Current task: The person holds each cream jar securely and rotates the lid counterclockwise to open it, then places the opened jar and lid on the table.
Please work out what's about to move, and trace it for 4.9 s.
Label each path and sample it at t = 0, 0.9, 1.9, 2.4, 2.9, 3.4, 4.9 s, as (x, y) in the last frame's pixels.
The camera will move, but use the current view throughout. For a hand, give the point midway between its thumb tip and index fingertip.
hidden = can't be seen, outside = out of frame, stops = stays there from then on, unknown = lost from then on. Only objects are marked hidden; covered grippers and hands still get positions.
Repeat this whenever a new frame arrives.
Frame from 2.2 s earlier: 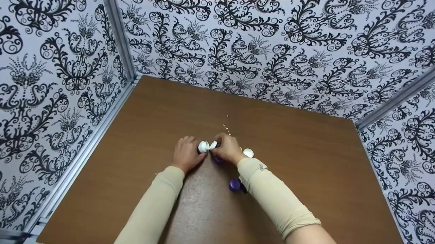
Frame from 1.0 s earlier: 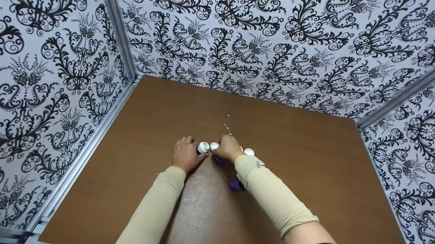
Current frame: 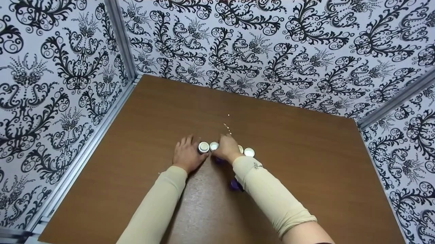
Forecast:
left hand: (205, 148) (203, 149) (219, 161) (220, 161) stops
right hand: (217, 150) (217, 149) (222, 149) (227, 147) (234, 155) (228, 157) (225, 160)

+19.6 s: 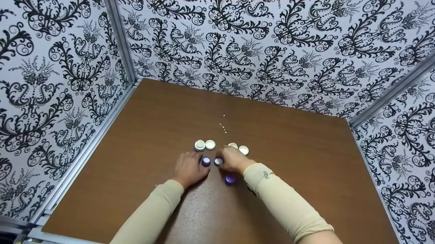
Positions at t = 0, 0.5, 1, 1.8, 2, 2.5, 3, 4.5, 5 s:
small purple cream jar: (230, 181) (230, 181) (230, 181) (228, 180) (225, 180) (221, 179) (219, 175) stops
purple jar lid: (230, 179) (230, 179) (230, 179) (230, 179) (226, 178) (223, 176) (220, 173) stops
left hand: (207, 164) (219, 185) (229, 184) (229, 183) (226, 182) (222, 180) (220, 177) stops
right hand: (220, 164) (220, 164) (221, 165) (221, 164) (221, 164) (222, 165) (224, 166) (225, 172) (225, 173)

